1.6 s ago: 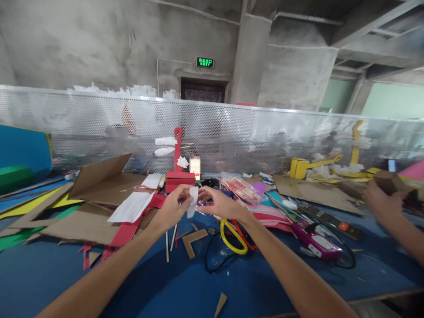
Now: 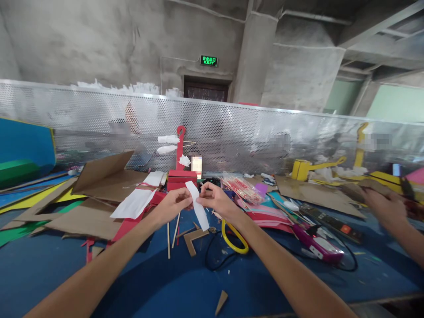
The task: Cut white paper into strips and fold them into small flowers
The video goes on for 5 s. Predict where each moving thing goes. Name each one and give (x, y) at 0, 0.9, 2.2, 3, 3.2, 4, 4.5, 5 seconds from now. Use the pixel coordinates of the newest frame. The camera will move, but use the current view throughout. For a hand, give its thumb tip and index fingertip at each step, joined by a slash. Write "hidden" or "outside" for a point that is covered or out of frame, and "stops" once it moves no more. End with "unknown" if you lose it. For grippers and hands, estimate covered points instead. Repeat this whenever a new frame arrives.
white paper strip: (197, 205) (197, 207) (195, 207) (195, 211) (196, 208) (197, 200) (200, 197) (209, 200)
white paper strip: (197, 205) (197, 207) (195, 207) (195, 211) (195, 208) (189, 198) (173, 194) (175, 204)
left hand: (195, 200)/(194, 202) (195, 202)/(194, 206) (194, 203)/(192, 206) (195, 203)/(193, 206) (195, 203)/(192, 206) (187, 202)/(186, 199) (167, 194)/(169, 194) (180, 202)/(180, 207)
right hand: (198, 201)/(203, 195) (196, 203)/(196, 201) (196, 203)/(196, 205) (196, 204)/(196, 207) (196, 203)/(197, 206) (203, 199)/(204, 201) (209, 199)/(206, 194) (209, 193)/(207, 192)

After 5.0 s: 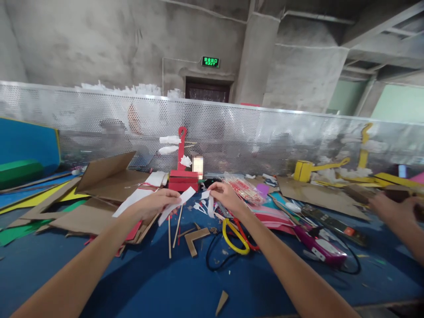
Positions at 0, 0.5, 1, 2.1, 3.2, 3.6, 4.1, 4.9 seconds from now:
white paper strip: (210, 201) (193, 202) (194, 204) (192, 210) (196, 202) (191, 199) stops
white paper strip: (176, 204) (173, 231) stops
left hand: (182, 202)/(182, 206) (192, 207)/(194, 195) (193, 207)/(195, 201) (190, 217)/(190, 218) (195, 206)/(202, 203) (193, 198)/(193, 197) (192, 196)/(192, 196) (191, 197)/(189, 191)
right hand: (210, 193)/(209, 192) (198, 203)/(198, 202) (195, 208)/(196, 206) (195, 210)/(191, 208) (196, 200)/(196, 192) (196, 198)/(195, 194) (194, 200)/(192, 196) (194, 206)/(191, 204)

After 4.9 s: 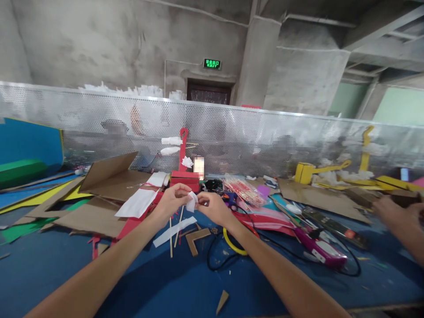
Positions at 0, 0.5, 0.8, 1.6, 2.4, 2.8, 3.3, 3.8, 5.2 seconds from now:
left hand: (193, 198)/(190, 192) (192, 196)/(192, 195) (191, 197)/(192, 194) (193, 203)/(195, 199) (192, 203)/(192, 208) (195, 204)/(193, 209) (195, 200)/(194, 205) stops
right hand: (195, 206)/(192, 204) (193, 206)/(192, 208) (195, 207)/(195, 210) (198, 211)/(199, 212) (196, 213)/(195, 202) (196, 206)/(195, 207) (198, 200)/(195, 200) stops

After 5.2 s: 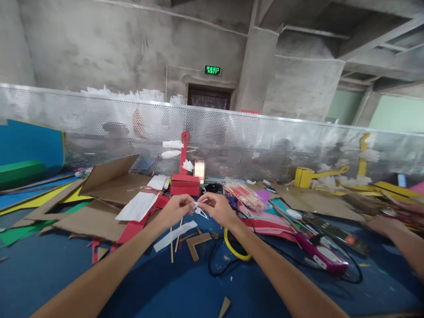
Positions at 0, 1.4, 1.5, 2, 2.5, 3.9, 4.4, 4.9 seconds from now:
left hand: (196, 204)/(195, 209) (195, 206)/(194, 209) (195, 207)/(194, 209) (195, 207)/(195, 210) (195, 206)/(195, 210) (192, 206)/(192, 210) (189, 211)/(190, 213) (182, 230)/(183, 220)
right hand: (198, 205)/(197, 205) (201, 200)/(204, 209) (201, 199)/(205, 211) (197, 207)/(196, 209) (199, 205)/(199, 211) (202, 203)/(202, 208) (197, 212)/(196, 212) (206, 212)/(205, 211)

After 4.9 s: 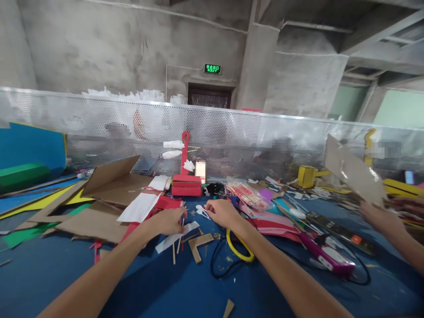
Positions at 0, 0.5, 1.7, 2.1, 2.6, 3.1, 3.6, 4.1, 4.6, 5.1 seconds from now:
white paper strip: (177, 237) (186, 214) (197, 209) (198, 210) (197, 212) (195, 211) (194, 215) (194, 216) (194, 213) (198, 212)
left hand: (185, 230)/(185, 220) (193, 211)/(188, 212) (197, 205)/(196, 211) (196, 207)/(196, 210) (195, 210)/(195, 213) (194, 208)/(193, 211) (196, 209)/(194, 213) stops
right hand: (209, 212)/(207, 211) (198, 210)/(198, 213) (199, 206)/(199, 199) (199, 208)/(200, 201) (199, 212)/(199, 202) (198, 207)/(205, 204) (197, 209)/(195, 212) (196, 210)/(196, 211) (199, 208)/(198, 211) (199, 207)/(198, 211)

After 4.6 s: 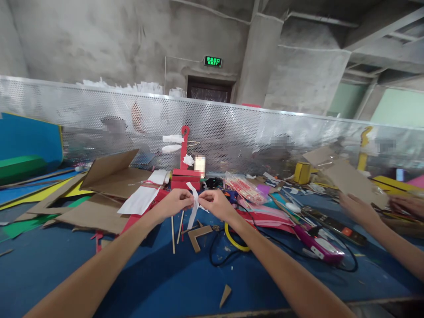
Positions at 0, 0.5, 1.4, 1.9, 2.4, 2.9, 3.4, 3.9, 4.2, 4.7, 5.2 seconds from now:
white paper strip: (195, 206) (198, 205) (197, 205) (197, 206) (197, 205) (197, 204) (196, 202) (195, 200) (195, 200) (193, 198) (172, 191)
white paper strip: hidden hidden hidden hidden hidden hidden hidden (198, 205) (196, 204) (196, 198) (215, 190)
left hand: (195, 201)/(195, 205) (198, 202)/(196, 204) (195, 201)/(195, 204) (194, 202)/(196, 206) (194, 201)/(195, 205) (197, 202)/(194, 206) (195, 199)/(194, 202) (192, 199)/(191, 200) (192, 203)/(193, 202) (182, 200)/(186, 194) (179, 191)/(180, 192)
right hand: (199, 201)/(198, 205) (199, 200)/(198, 204) (199, 201)/(198, 203) (199, 201)/(198, 202) (198, 201)/(198, 203) (199, 200)/(198, 202) (200, 200)/(200, 202) (198, 201)/(200, 202) (197, 205)/(200, 204) (202, 201)/(203, 202) (217, 186)/(214, 187)

